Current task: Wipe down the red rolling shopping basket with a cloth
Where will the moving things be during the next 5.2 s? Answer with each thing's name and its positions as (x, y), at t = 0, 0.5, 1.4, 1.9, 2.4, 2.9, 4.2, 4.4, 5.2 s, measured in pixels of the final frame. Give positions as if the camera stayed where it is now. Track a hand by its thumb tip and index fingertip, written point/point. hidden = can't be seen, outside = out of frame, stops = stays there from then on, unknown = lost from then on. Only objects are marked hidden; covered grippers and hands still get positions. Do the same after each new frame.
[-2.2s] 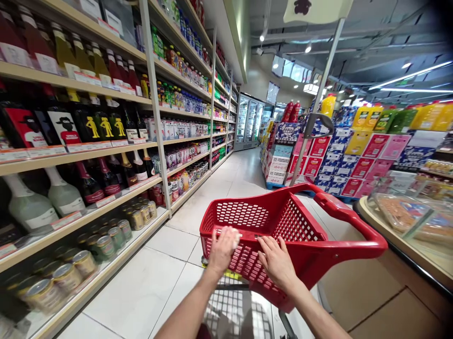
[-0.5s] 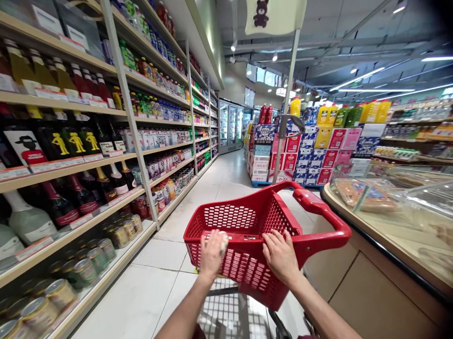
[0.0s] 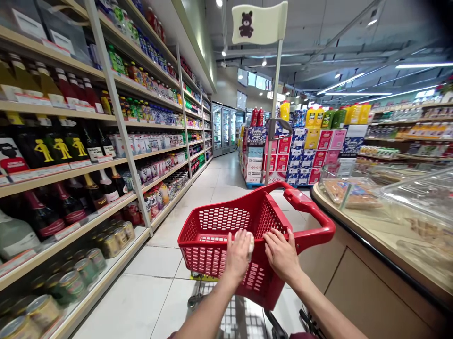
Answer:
off-white cloth: (251, 245) (275, 239) (260, 241) (223, 244) (190, 244) (196, 242) (252, 235) (262, 233) (299, 222)
left hand: (246, 247)/(250, 234) (266, 242)/(271, 230) (247, 246)/(255, 232) (215, 251)/(221, 237) (190, 250)/(196, 236) (194, 248)/(200, 233) (229, 254)/(228, 231) (219, 255)/(221, 232) (222, 257)/(223, 235)
right hand: (269, 243)/(263, 235) (290, 236)/(283, 228) (274, 236)/(267, 230) (251, 243)/(246, 237) (248, 247)/(243, 240) (259, 241)/(255, 235) (244, 240)/(240, 233) (274, 236)/(263, 230) (300, 232)/(300, 221)

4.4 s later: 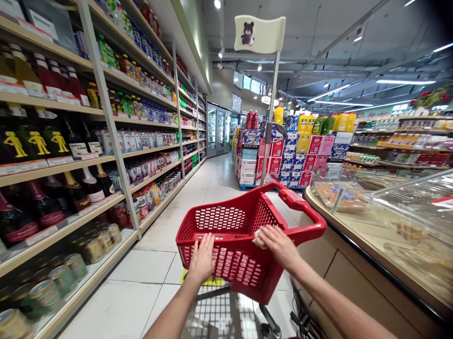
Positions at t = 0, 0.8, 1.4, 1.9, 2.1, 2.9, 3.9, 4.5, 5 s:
red rolling shopping basket: (238, 240) (239, 239) (239, 242) (240, 244) (242, 247) (244, 250) (241, 255) (235, 240) (231, 235)
off-white cloth: (258, 238) (295, 227) (279, 231) (299, 227) (263, 238) (213, 248) (198, 270) (189, 250) (201, 249)
left hand: (213, 261)/(216, 237) (217, 264)/(218, 241) (216, 266)/(218, 242) (219, 270)/(220, 245) (217, 273)/(219, 247) (185, 276)/(189, 251) (196, 274)/(200, 271) (180, 250)/(186, 240) (182, 251)/(188, 236)
right hand: (270, 241)/(259, 235) (296, 237)/(296, 226) (288, 240)/(282, 233) (288, 233)/(283, 225) (274, 244)/(266, 235) (225, 254)/(217, 247) (204, 269)/(199, 256) (192, 264)/(185, 262) (207, 260)/(199, 260)

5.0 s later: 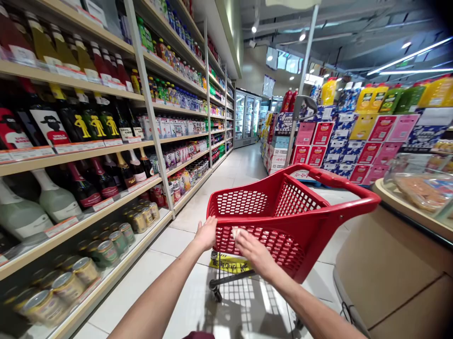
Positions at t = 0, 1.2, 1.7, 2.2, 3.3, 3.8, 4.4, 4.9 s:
red rolling shopping basket: (273, 222) (276, 224) (278, 229) (280, 232) (276, 237) (274, 239) (274, 241) (282, 243)
off-white cloth: (236, 233) (281, 230) (318, 270) (365, 225) (400, 211) (350, 218) (314, 218) (251, 224)
left hand: (216, 232)/(222, 218) (252, 246)/(253, 224) (261, 255)/(264, 227) (262, 259)/(262, 229) (262, 263)/(263, 230) (243, 256)/(245, 228) (216, 254)/(218, 228) (199, 251)/(207, 229)
right hand: (243, 246)/(234, 244) (293, 263)/(279, 252) (330, 275)/(314, 262) (374, 273)/(353, 256) (404, 254)/(375, 234) (359, 239)/(339, 225) (312, 241)/(293, 225) (256, 240)/(243, 230)

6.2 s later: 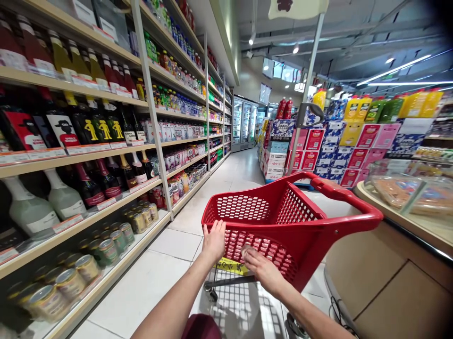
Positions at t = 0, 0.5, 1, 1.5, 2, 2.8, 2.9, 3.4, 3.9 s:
red rolling shopping basket: (273, 228) (268, 222) (267, 225) (268, 222) (264, 222) (264, 223) (266, 222) (266, 222) (264, 226)
off-white cloth: (246, 251) (257, 221) (284, 247) (313, 221) (341, 203) (323, 233) (306, 251) (304, 214) (343, 198)
left hand: (220, 241)/(225, 222) (240, 242)/(243, 221) (257, 244)/(257, 219) (255, 246)/(257, 219) stops
right hand: (249, 256)/(239, 255) (265, 250)/(255, 241) (297, 254)/(282, 246) (325, 246)/(311, 236) (345, 219)/(330, 208) (333, 254)/(316, 243) (323, 263)/(305, 253) (316, 242)/(304, 229) (343, 215)/(327, 203)

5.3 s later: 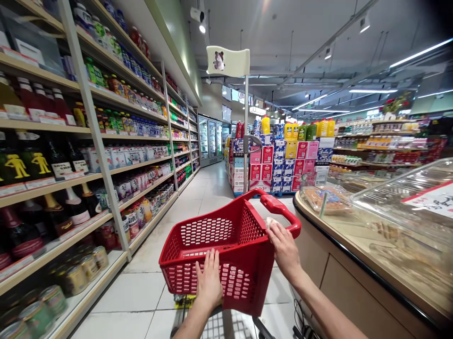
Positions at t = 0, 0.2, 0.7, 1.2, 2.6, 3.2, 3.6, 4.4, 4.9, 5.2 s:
red rolling shopping basket: (222, 251) (223, 252) (223, 253) (230, 253) (227, 249) (230, 247) (232, 245) (240, 242) stops
off-white cloth: (270, 223) (250, 232) (256, 233) (261, 235) (249, 236) (218, 261) (216, 273) (254, 284) (235, 274) (240, 277)
right hand: (271, 244)/(259, 232) (262, 249)/(249, 241) (252, 241)/(246, 244) (264, 246)/(254, 240) (253, 251)/(241, 241) (234, 267)/(224, 257) (230, 282)/(220, 273) (248, 292)/(233, 276) (248, 279)/(241, 262) (250, 288)/(242, 272)

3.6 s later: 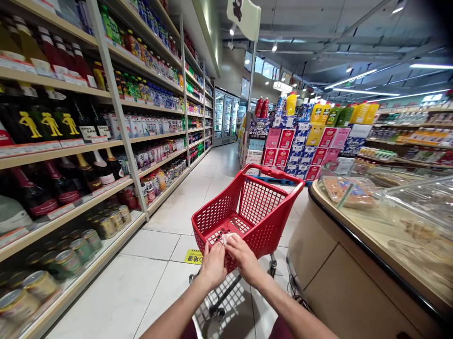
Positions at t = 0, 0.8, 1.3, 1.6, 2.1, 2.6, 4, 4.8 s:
off-white cloth: (226, 239) (259, 253) (243, 243) (247, 245) (235, 239) (244, 241) (270, 261) (266, 251)
left hand: (224, 267)/(225, 246) (222, 252)/(228, 239) (226, 261)/(235, 242) (225, 261)/(233, 243) (224, 265)/(231, 239) (225, 266)/(233, 239) unknown
right hand: (238, 248)/(229, 239) (253, 259)/(241, 244) (255, 248)/(250, 234) (255, 255)/(249, 242) (243, 255)/(235, 243) (255, 258)/(245, 246) (283, 278)/(269, 264) (277, 250)/(273, 239)

